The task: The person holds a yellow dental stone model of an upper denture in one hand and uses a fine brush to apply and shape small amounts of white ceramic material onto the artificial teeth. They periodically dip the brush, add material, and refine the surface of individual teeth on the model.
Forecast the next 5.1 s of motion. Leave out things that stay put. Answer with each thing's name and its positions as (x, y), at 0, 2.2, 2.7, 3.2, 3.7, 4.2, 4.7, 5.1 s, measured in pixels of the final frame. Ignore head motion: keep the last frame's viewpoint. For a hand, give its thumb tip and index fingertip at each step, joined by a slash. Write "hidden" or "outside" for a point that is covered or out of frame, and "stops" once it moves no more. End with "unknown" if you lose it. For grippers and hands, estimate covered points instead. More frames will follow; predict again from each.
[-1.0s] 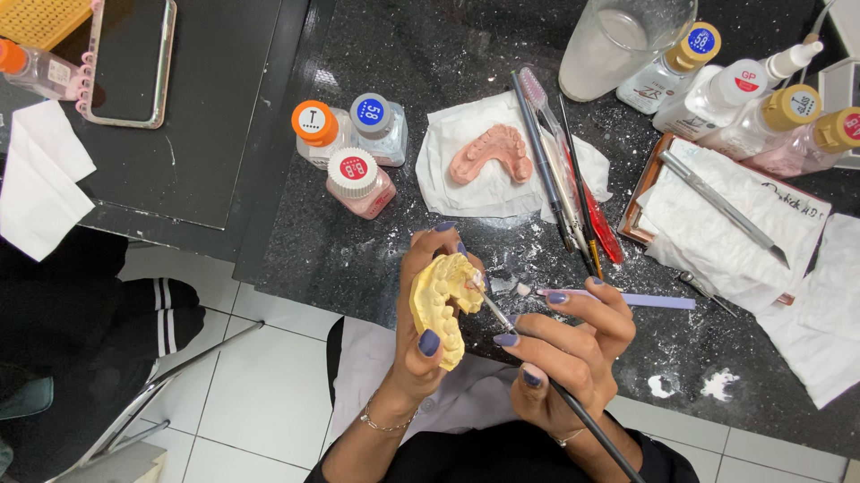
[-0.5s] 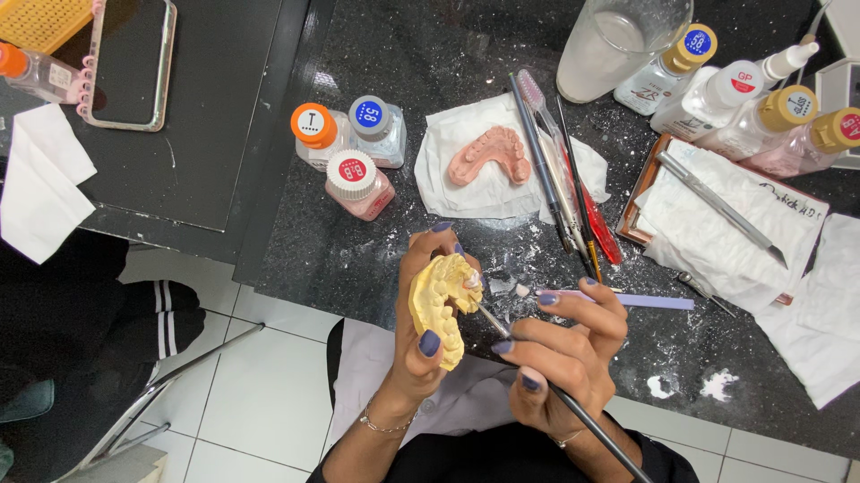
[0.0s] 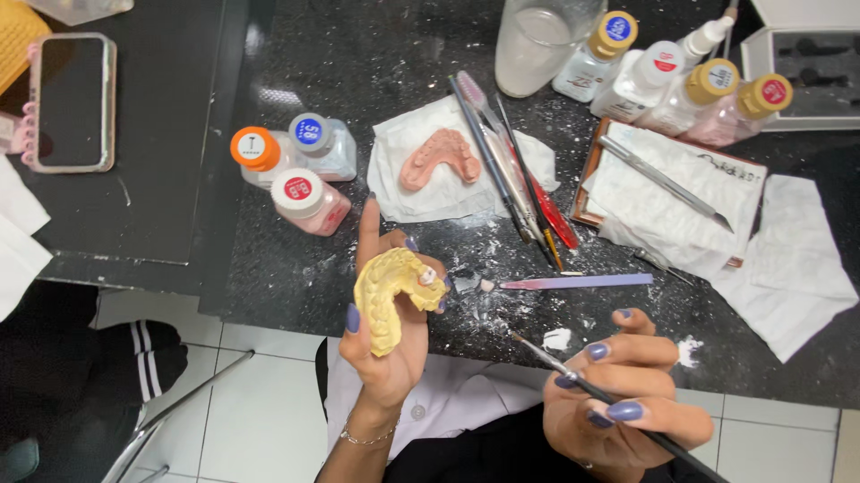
yellow dental stone model: (392, 290) (441, 293) (429, 312) (426, 312) (427, 312) (428, 312) (430, 311) (422, 300)
fine black-handled brush: (621, 409) hidden outside outside outside outside outside outside
left hand: (355, 318)/(373, 207) (404, 314)/(452, 209) (389, 346)/(434, 218) (395, 343)/(428, 219) (393, 345)/(433, 219) (395, 343)/(433, 219) (392, 344)/(435, 219) (363, 332)/(426, 208)

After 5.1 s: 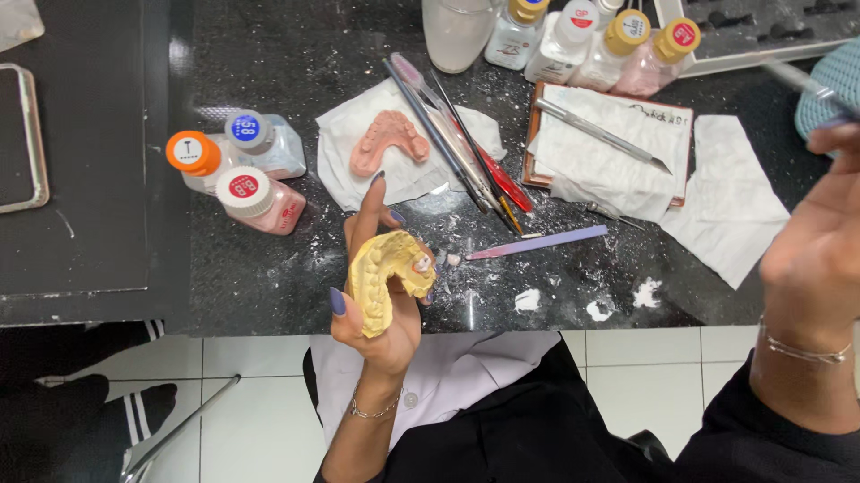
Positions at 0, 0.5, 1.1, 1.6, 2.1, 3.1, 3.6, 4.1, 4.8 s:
yellow dental stone model: (384, 272) (389, 283) (367, 293) (363, 290) (365, 288) (391, 276) (390, 271) stops
fine black-handled brush: (820, 91) (587, 242) (564, 171) (521, 137) (515, 139) (569, 195) (580, 217) stops
left hand: (326, 306)/(379, 186) (340, 314)/(397, 196) (328, 302)/(359, 204) (298, 321)/(359, 207) (302, 327)/(361, 204) (358, 292)/(395, 194) (353, 296)/(398, 193) (350, 295)/(398, 191) (357, 288)/(400, 195)
right hand: (840, 177)/(817, 162) (509, 276)/(501, 267) (520, 189)/(504, 202) (478, 185)/(477, 200) (473, 190)/(472, 203) (525, 225)/(501, 226) (525, 250)/(503, 235) (520, 245)/(499, 234) (520, 247)/(497, 237)

